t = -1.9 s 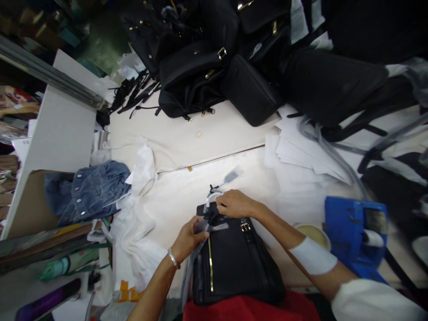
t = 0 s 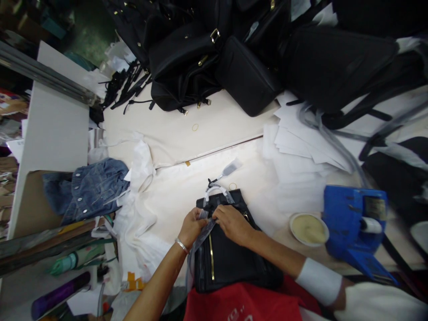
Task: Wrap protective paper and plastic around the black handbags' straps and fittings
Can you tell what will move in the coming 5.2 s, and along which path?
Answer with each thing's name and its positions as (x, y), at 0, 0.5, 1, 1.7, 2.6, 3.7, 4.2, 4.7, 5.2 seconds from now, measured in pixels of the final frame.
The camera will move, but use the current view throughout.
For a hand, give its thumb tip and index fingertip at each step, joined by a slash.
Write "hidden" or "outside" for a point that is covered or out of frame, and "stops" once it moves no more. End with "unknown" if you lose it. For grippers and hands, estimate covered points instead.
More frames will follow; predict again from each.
black handbag with gold zipper and wrapped straps: (232, 244) (234, 243) (235, 244) (232, 246) (231, 244) (228, 240) (228, 248) (213, 290) (220, 283)
left hand: (209, 222)/(206, 216) (212, 219)/(209, 213) (215, 215)/(211, 209) (213, 217)/(211, 215) (213, 223)/(212, 221) (203, 218)/(205, 211) (192, 288)/(199, 282) (156, 280)/(166, 293) (173, 257)/(181, 251)
right hand: (219, 219)/(216, 218) (226, 206)/(223, 206) (224, 212)/(224, 208) (221, 219)/(221, 219) (226, 201)/(224, 200) (210, 203)/(211, 203) (209, 203)/(207, 201) (174, 317)/(177, 285) (193, 245)/(197, 237)

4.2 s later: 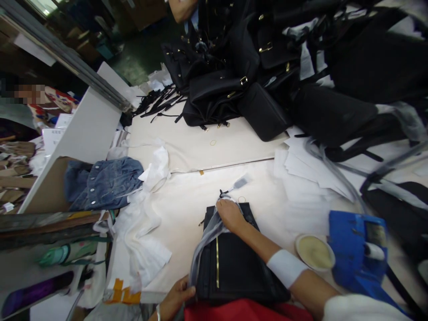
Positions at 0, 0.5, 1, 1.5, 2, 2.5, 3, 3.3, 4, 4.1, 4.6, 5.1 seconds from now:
black handbag with gold zipper and wrapped straps: (237, 256) (229, 283) (230, 285) (237, 268) (237, 299) (240, 288) (245, 288) (243, 287) (244, 287) (240, 289) (241, 320) (231, 310)
white protective paper sheet: hidden hidden hidden hidden hidden hidden hidden hidden hidden hidden (227, 261) (206, 291)
left hand: (198, 292)/(204, 290) (177, 265)/(184, 281) (186, 253)/(191, 251) (207, 275)/(205, 266) (217, 292)/(220, 284) (212, 284)/(217, 271) (213, 287)/(218, 276) (211, 284)/(217, 274) (209, 283)/(215, 269) (207, 283)/(212, 268) (199, 285)/(208, 277) (194, 282)/(191, 261)
right hand: (221, 210)/(218, 208) (189, 306)/(191, 278) (211, 240)/(213, 236) (254, 233)/(250, 227) (311, 299)/(301, 293) (313, 266)/(302, 254) (284, 257)/(277, 247) (291, 236)/(285, 230) (277, 234)/(269, 218) (280, 229)/(275, 221) (233, 251)/(230, 246) (203, 277)/(198, 261)

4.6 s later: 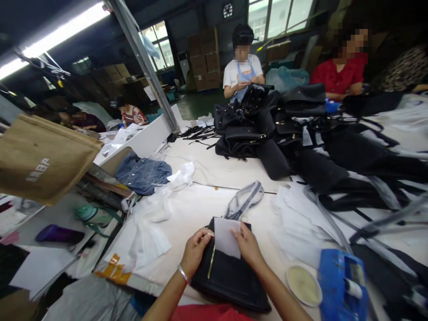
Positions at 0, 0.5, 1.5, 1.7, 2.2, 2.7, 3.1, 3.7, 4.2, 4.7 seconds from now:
black handbag with gold zipper and wrapped straps: (231, 267) (225, 262) (223, 263) (221, 264) (216, 261) (214, 262) (212, 263) (212, 265) (211, 262) (226, 263)
white protective paper sheet: (227, 237) (210, 247) (205, 247) (203, 246) (200, 238) (199, 236) (199, 244) (198, 244) (198, 244) (217, 241)
left hand: (209, 235)/(214, 237) (205, 235)/(205, 224) (202, 239)/(209, 232) (200, 238)/(207, 230) (196, 234)/(204, 230) (196, 233)/(203, 229) (195, 233)/(202, 232) (198, 235)/(203, 233) (204, 239)/(207, 237) (214, 246)/(217, 247)
right hand: (234, 229)/(232, 229) (211, 236)/(207, 230) (209, 242)/(210, 232) (207, 239)/(208, 231) (203, 238)/(206, 231) (200, 239)/(203, 231) (203, 242)/(201, 239) (202, 234)/(205, 238) (208, 235)/(211, 239) (219, 238)/(221, 242)

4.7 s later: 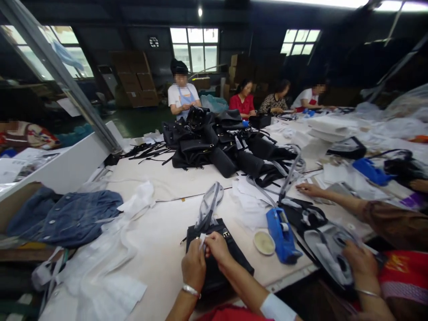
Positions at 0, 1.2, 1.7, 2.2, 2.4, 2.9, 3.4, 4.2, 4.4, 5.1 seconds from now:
black handbag with gold zipper and wrapped straps: (215, 255) (226, 259) (226, 262) (225, 263) (221, 263) (212, 257) (213, 249) stops
white protective paper sheet: (203, 242) (209, 255) (212, 260) (209, 260) (207, 258) (199, 255) (197, 254) (197, 249) stops
left hand: (202, 247)/(204, 247) (217, 251)/(213, 254) (220, 255)/(216, 255) (218, 252)/(215, 254) (214, 251)/(211, 254) (206, 246)/(206, 248) (201, 240)/(203, 242) stops
right hand: (203, 238)/(206, 241) (277, 233)/(274, 233) unknown

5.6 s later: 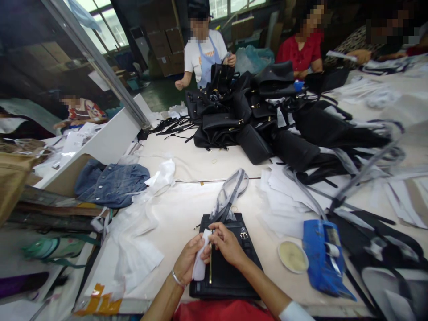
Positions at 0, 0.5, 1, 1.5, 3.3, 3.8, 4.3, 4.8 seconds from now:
black handbag with gold zipper and wrapped straps: (226, 256) (227, 259) (220, 265) (213, 271) hidden (226, 267) (228, 273) (224, 278)
white protective paper sheet: (201, 254) (201, 258) (197, 267) (192, 265) hidden (207, 269) (207, 275) (202, 273)
left hand: (206, 240)/(209, 239) (202, 242)/(209, 232) (209, 253)/(211, 234) (193, 262)/(204, 260) unknown
right hand: (212, 236)/(211, 230) (212, 238)/(211, 228) (208, 245)/(201, 235) (210, 251)/(212, 243) (335, 286)/(328, 278) unknown

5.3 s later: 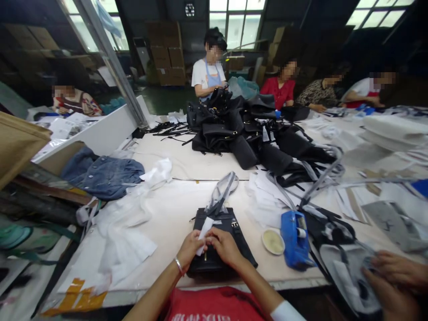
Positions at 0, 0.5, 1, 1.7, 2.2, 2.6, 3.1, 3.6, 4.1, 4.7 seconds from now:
black handbag with gold zipper and wrapped straps: (219, 240) (220, 235) (222, 233) (219, 231) (218, 237) (219, 238) (228, 240) (241, 236) (242, 232) (236, 235)
left hand: (208, 240)/(206, 238) (207, 237)/(207, 236) (209, 232)/(207, 235) (201, 227)/(205, 229) (201, 226)/(204, 233) (208, 233)/(204, 237) (243, 226)/(245, 225) (260, 223)/(259, 219) (256, 219)/(258, 222) (249, 223)/(249, 225)
right hand: (211, 239)/(206, 241) (211, 236)/(205, 237) (212, 233)/(209, 221) (204, 229)/(198, 223) (235, 233)/(241, 229) (241, 233)/(241, 232) (245, 234)/(246, 234) (262, 215)/(254, 221) (264, 210)/(260, 216) (299, 282)/(296, 288)

